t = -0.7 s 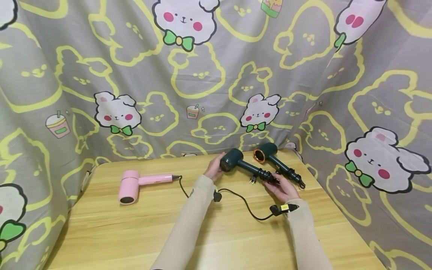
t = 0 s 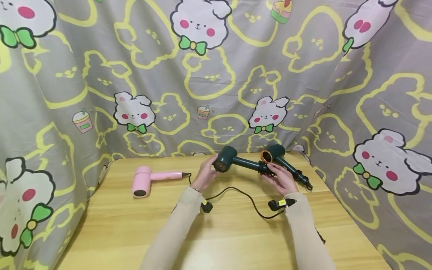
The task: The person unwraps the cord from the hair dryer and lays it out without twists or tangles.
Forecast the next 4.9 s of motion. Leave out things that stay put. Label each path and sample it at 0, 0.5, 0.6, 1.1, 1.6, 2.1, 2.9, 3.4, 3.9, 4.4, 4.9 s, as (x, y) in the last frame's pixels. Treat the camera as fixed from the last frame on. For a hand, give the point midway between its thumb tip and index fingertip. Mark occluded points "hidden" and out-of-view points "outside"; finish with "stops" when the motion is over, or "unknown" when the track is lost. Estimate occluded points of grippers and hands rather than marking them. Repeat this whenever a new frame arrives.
dark green hair dryer with black cord: (240, 161) (218, 161) (214, 161) (195, 165) (189, 173) (186, 176) (190, 183) (192, 185) (189, 180) (181, 175) (176, 173)
left hand: (218, 156) (194, 163) (190, 164) (176, 168) (177, 176) (178, 183) (182, 188) (185, 190) (182, 186) (174, 182) (168, 180)
right hand: (270, 165) (252, 160) (249, 160) (232, 162) (223, 167) (220, 169) (219, 173) (217, 175) (207, 172) (200, 174) (199, 180)

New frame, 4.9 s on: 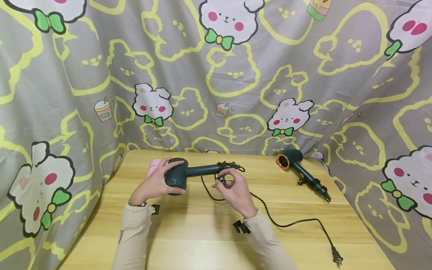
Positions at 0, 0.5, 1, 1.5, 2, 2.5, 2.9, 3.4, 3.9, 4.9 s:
dark green hair dryer with black cord: (193, 172) (191, 169) (191, 170) (194, 173) (199, 175) (199, 178) (199, 179) (198, 177) (195, 175) (192, 173)
right hand: (217, 181) (220, 183) (222, 187) (233, 182) (246, 173) (251, 169) (252, 166) (251, 164) (247, 169) (232, 189)

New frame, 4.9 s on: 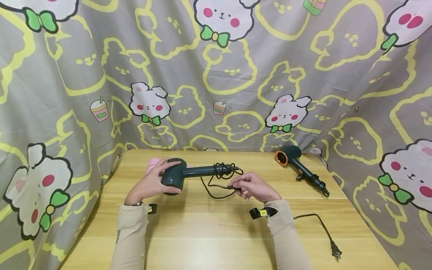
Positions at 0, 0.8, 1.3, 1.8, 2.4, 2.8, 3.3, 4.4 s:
right hand: (231, 187) (233, 185) (242, 174) (248, 165) (248, 160) (244, 162) (236, 172) (235, 190)

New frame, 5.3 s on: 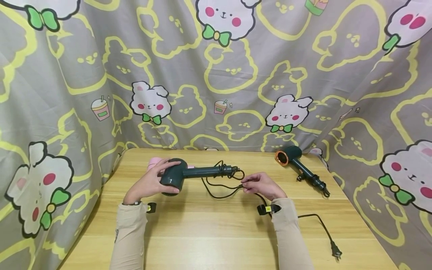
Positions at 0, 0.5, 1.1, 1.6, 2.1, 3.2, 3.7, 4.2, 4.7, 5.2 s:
right hand: (243, 185) (248, 177) (253, 166) (255, 160) (254, 156) (243, 177) (237, 181) (248, 190) (260, 175) (264, 160)

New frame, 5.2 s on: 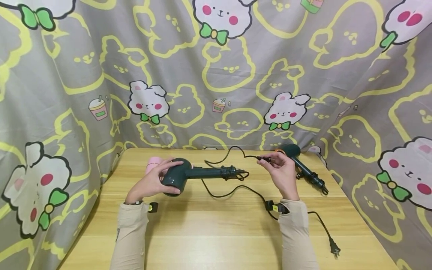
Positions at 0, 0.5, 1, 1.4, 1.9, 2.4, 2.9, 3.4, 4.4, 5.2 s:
dark green hair dryer with black cord: (192, 173) (194, 174) (193, 173) (192, 173) (189, 170) (188, 170) (188, 169) (191, 174) (202, 183) (198, 177)
left hand: (181, 177) (182, 178) (181, 178) (180, 177) (176, 175) (175, 175) (175, 175) (179, 178) (189, 184) (185, 179)
right hand: (262, 159) (260, 159) (255, 168) (251, 175) (244, 179) (240, 187) (241, 178) (248, 168) (251, 157) (233, 200)

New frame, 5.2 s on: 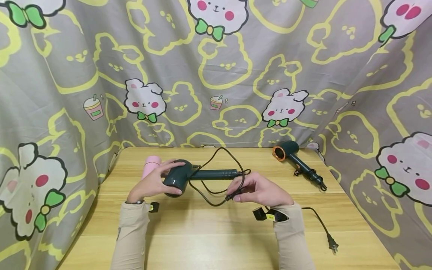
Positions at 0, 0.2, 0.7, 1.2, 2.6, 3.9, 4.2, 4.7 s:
dark green hair dryer with black cord: (196, 175) (193, 171) (188, 166) (181, 167) (157, 198) (165, 197) stops
left hand: (182, 178) (180, 176) (172, 173) (164, 174) (139, 203) (150, 203) (151, 203) (152, 188)
right hand: (231, 199) (233, 206) (246, 191) (298, 155) (389, 157) (264, 237) (264, 240) (267, 240)

